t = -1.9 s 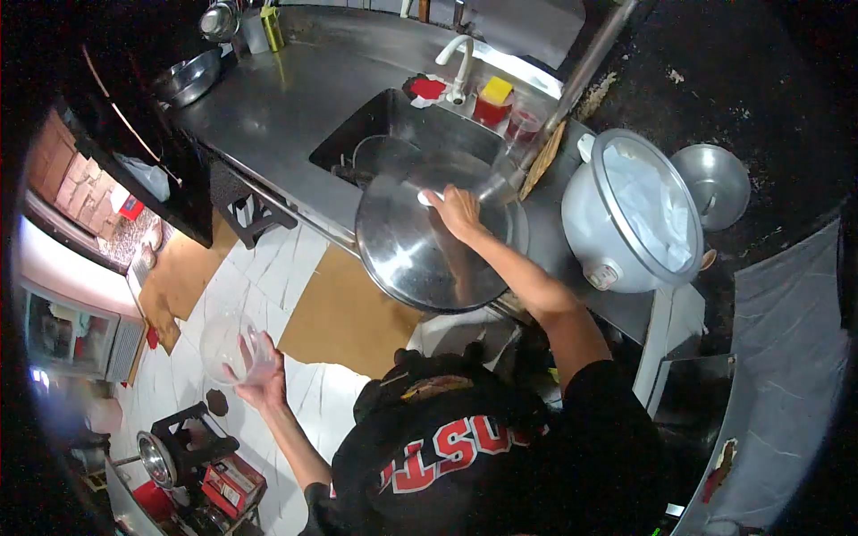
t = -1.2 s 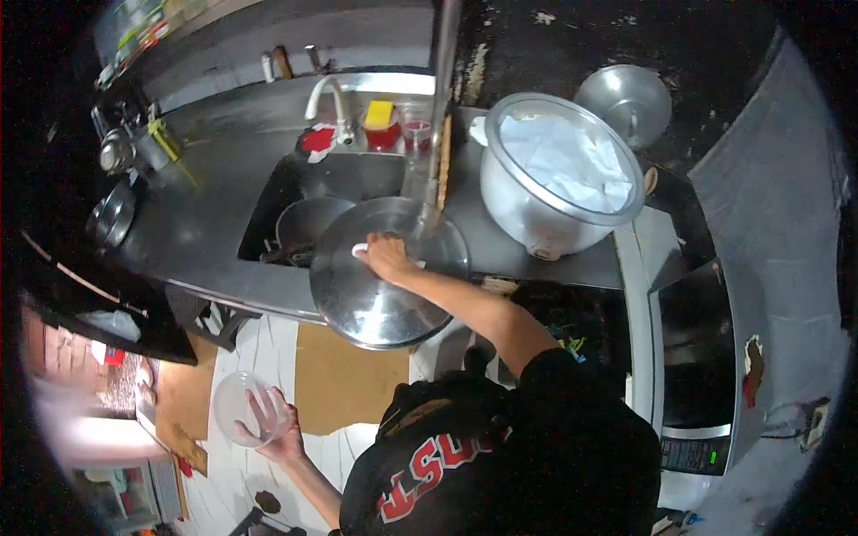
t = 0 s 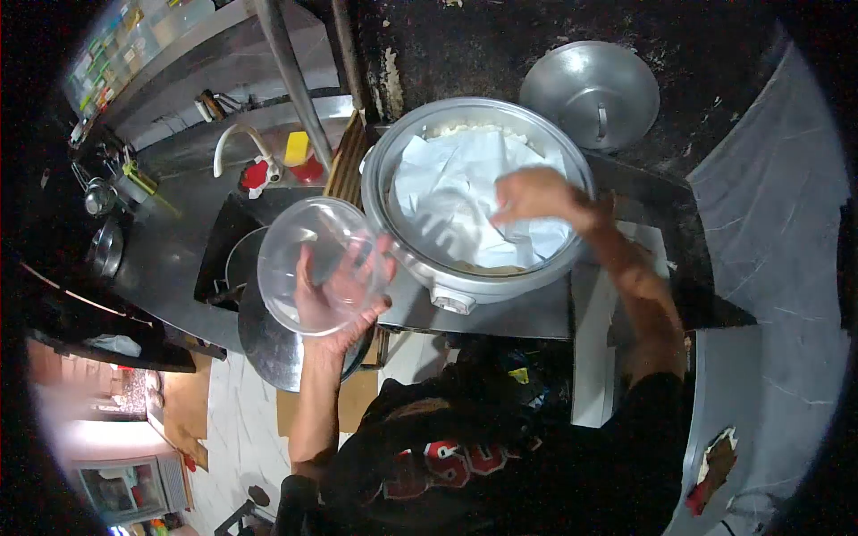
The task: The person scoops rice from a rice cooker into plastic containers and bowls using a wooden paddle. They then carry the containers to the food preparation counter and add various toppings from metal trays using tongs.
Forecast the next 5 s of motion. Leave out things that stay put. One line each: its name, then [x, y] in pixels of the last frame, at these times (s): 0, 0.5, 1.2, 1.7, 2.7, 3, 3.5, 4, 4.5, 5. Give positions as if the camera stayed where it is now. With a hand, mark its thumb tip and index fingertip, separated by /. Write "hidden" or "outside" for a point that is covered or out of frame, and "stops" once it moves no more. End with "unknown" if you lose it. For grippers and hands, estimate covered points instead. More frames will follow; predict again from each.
clear plastic container: [322, 265] [304, 275] [295, 289] [301, 288] [393, 342] [444, 340] [453, 328] [435, 334] [364, 283] [388, 278]
white cloth: [469, 194] [483, 183] [479, 156] stops
wooden rice paddle: [608, 207] [608, 207] [608, 207] [608, 207] [482, 219] [473, 234] [469, 249] [470, 244] [483, 220] [414, 252]
left hand: [305, 246]/[368, 233] [287, 265]/[334, 247] [274, 282]/[321, 261] [287, 284]/[324, 270] [347, 304]/[396, 297] [393, 292]/[439, 285] [398, 276]/[441, 281] [383, 281]/[429, 285] [309, 279]/[349, 276] [332, 284]/[372, 272]
right hand: [498, 218]/[509, 200] [464, 257]/[460, 237] [500, 135]/[503, 134] [643, 201]/[645, 188] [515, 217]/[505, 205] [493, 232]/[480, 224] [471, 248]/[475, 247] [477, 242]/[473, 235] [492, 216]/[487, 207] [449, 249]/[421, 227]

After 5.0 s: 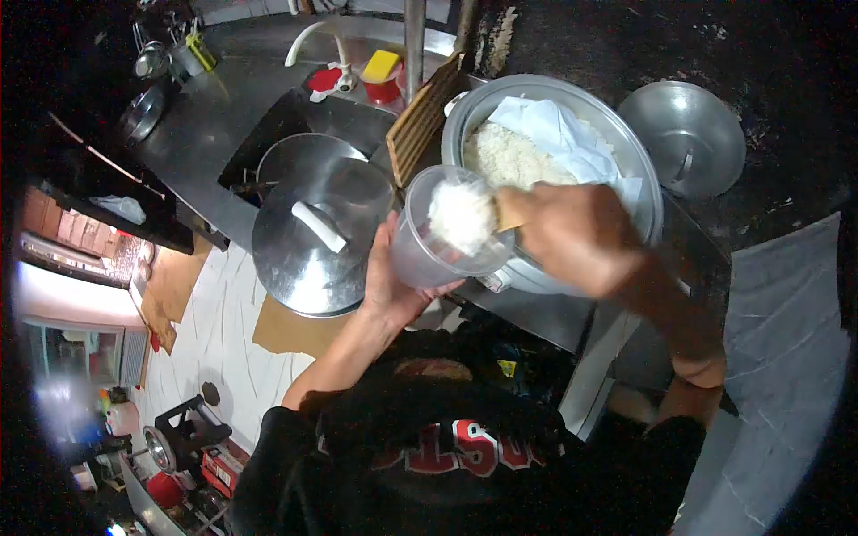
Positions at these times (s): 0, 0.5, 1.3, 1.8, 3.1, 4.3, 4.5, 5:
clear plastic container: [450, 228] [416, 265] [412, 290] [414, 276] [390, 245] [445, 262] [419, 253] [437, 234]
wooden rice paddle: [501, 213] [368, 282] [363, 303] [374, 302] [553, 173] [516, 209] [526, 207] [552, 205]
left hand: [390, 212]/[433, 216] [345, 239]/[401, 228] [334, 240]/[387, 236] [344, 238]/[396, 231] [357, 229]/[397, 219] [476, 268]/[456, 218] [395, 230]/[422, 223] [389, 217]/[428, 211]
right hand: [538, 225]/[516, 191] [466, 308]/[421, 265] [441, 338]/[403, 296] [465, 339]/[424, 296] [602, 189]/[592, 179] [523, 218]/[521, 218] [536, 214]/[533, 211] [564, 211]/[562, 203]

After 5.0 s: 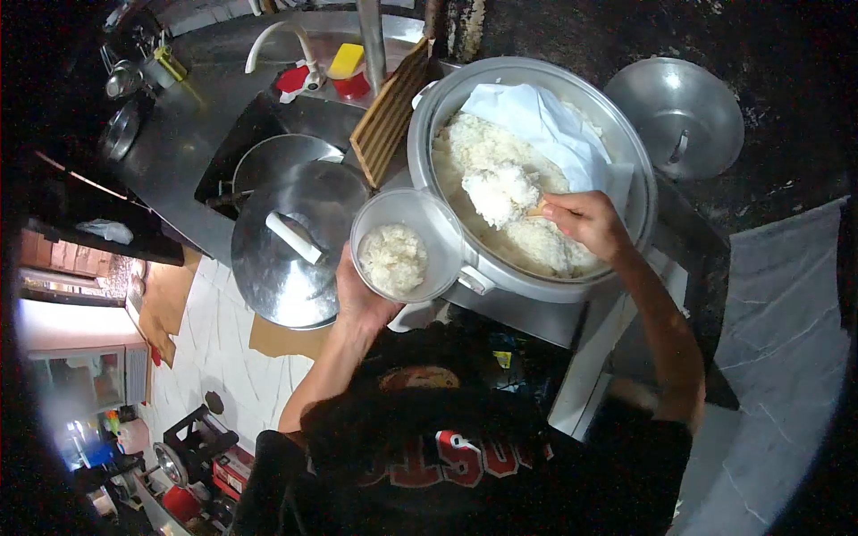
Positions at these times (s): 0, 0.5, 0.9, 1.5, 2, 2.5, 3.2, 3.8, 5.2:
clear plastic container: [406, 245] [412, 239] [398, 257] [389, 279] [389, 279] [401, 287] [390, 291] [386, 281] [231, 383]
wooden rice paddle: [531, 206] [538, 199] [378, 231] [357, 323] [348, 294] [356, 306] [346, 338] [357, 335] hidden
left hand: [353, 232]/[396, 220] [356, 227]/[395, 216] [345, 242]/[383, 224] [328, 254]/[370, 239] [330, 255]/[376, 241] [340, 255]/[384, 243] [331, 260]/[376, 247] [334, 259]/[376, 242] [204, 377]/[211, 360]
right hand: [545, 212]/[544, 202] [558, 195]/[556, 187] [449, 276]/[427, 229] [450, 352]/[399, 307] [438, 340]/[383, 303] [427, 328]/[385, 302] [416, 365]/[376, 333] [426, 349]/[392, 328] [241, 387]/[220, 350]

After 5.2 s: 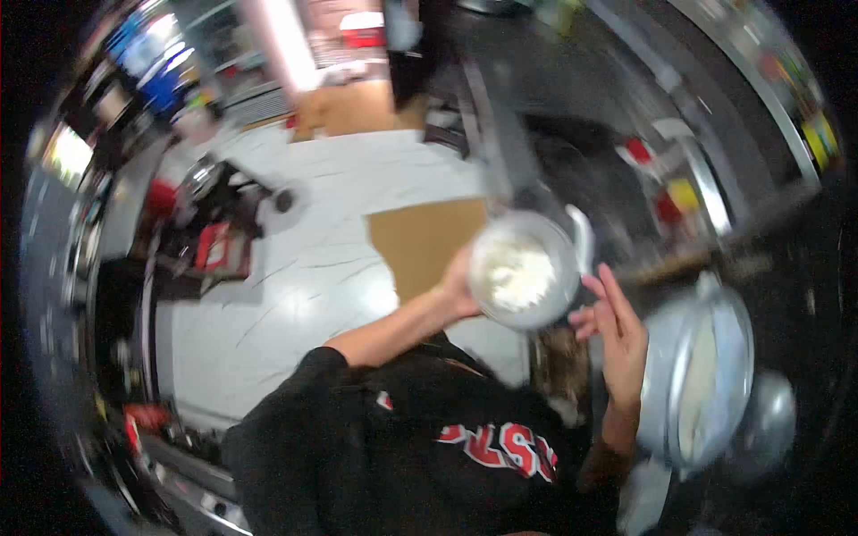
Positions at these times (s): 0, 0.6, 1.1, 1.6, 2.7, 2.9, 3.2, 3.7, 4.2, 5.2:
clear plastic container: [523, 269] [211, 229] [151, 193] [120, 242] [123, 216] stops
left hand: [491, 229]/[527, 236] [185, 282]/[204, 265] [211, 343]/[217, 343] [238, 385]/[246, 385] [118, 337]/[119, 337] [125, 339]/[127, 341] [133, 347]/[135, 349] [136, 350]/[138, 353] [133, 346]/[135, 350] [136, 280]/[141, 271]
right hand: [598, 303]/[605, 266] [223, 203]/[226, 208] [156, 180]/[159, 186] [122, 231]/[124, 234] [122, 208]/[132, 209] [141, 215]/[150, 217] [139, 277]/[145, 278] [135, 301]/[137, 299] [139, 298]/[145, 299] [153, 340]/[160, 339]

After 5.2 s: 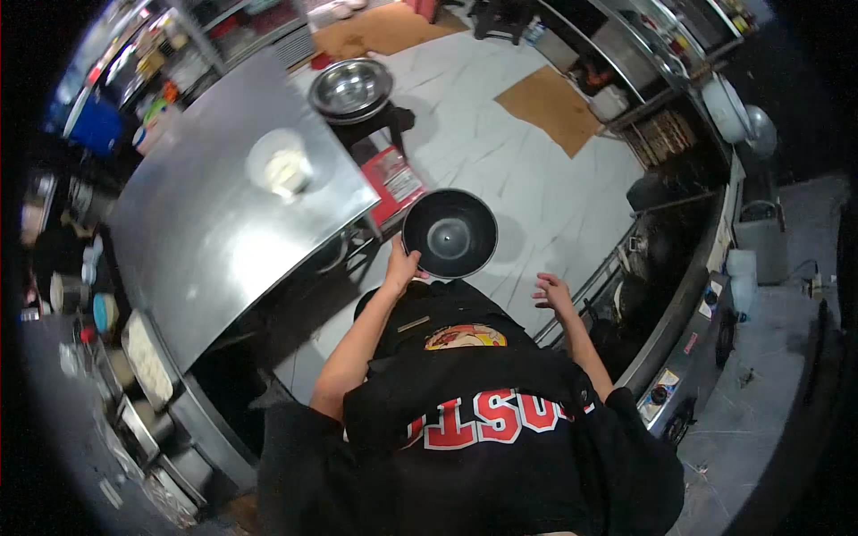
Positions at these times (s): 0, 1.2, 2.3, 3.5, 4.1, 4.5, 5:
black bowl: [449, 233] [657, 128] [698, 81] [707, 79] stops
left hand: [417, 249]/[406, 230] [638, 112]/[635, 103] [691, 68]/[689, 71] [706, 73]/[702, 73] stops
right hand: [539, 280]/[536, 275] [684, 130]/[690, 128] [744, 110]/[744, 111] [749, 113]/[749, 109] [752, 120]/[751, 117] [745, 121]/[746, 119] [743, 116]/[743, 115]

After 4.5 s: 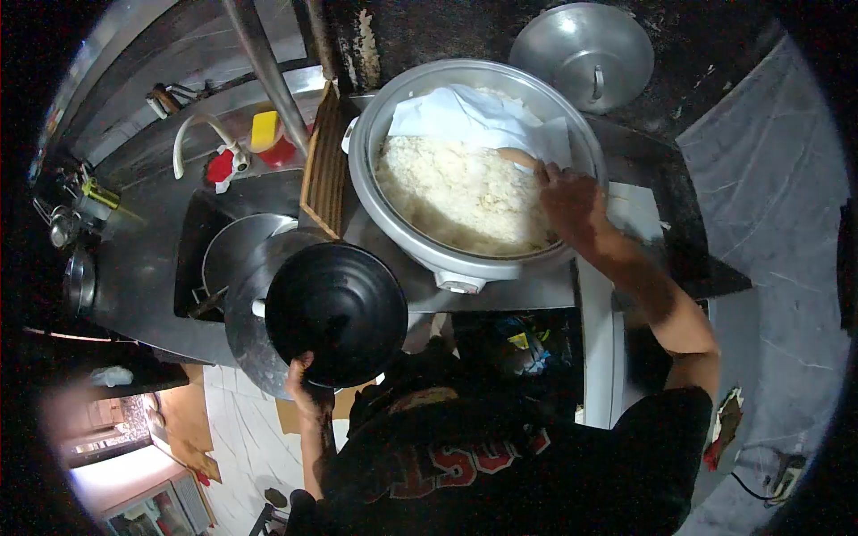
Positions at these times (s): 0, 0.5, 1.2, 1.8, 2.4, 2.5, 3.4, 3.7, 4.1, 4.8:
wooden rice paddle: [520, 159] [500, 179] [487, 175] [451, 207] [467, 201] [473, 191] [339, 326] [347, 332] [490, 191] [468, 221]
black bowl: [337, 314] [340, 311] [334, 314] [342, 313] [360, 304] [367, 302] [343, 322] [343, 318] [373, 317] [381, 313]
left hand: [306, 355]/[310, 330] [308, 351]/[317, 337] [305, 354]/[312, 334] [312, 353]/[316, 335] [322, 340]/[327, 320] [328, 334]/[335, 316] [289, 347]/[313, 329] [288, 346]/[313, 324] [320, 341]/[338, 327] [324, 344]/[340, 325]
right hand: [552, 186]/[550, 169] [530, 196]/[530, 186] [516, 182]/[507, 171] [463, 199]/[454, 199] [476, 196]/[470, 189] [483, 186]/[478, 181] [406, 326]/[369, 302] [411, 309]/[378, 297] [514, 181]/[510, 171] [482, 218]/[476, 218]

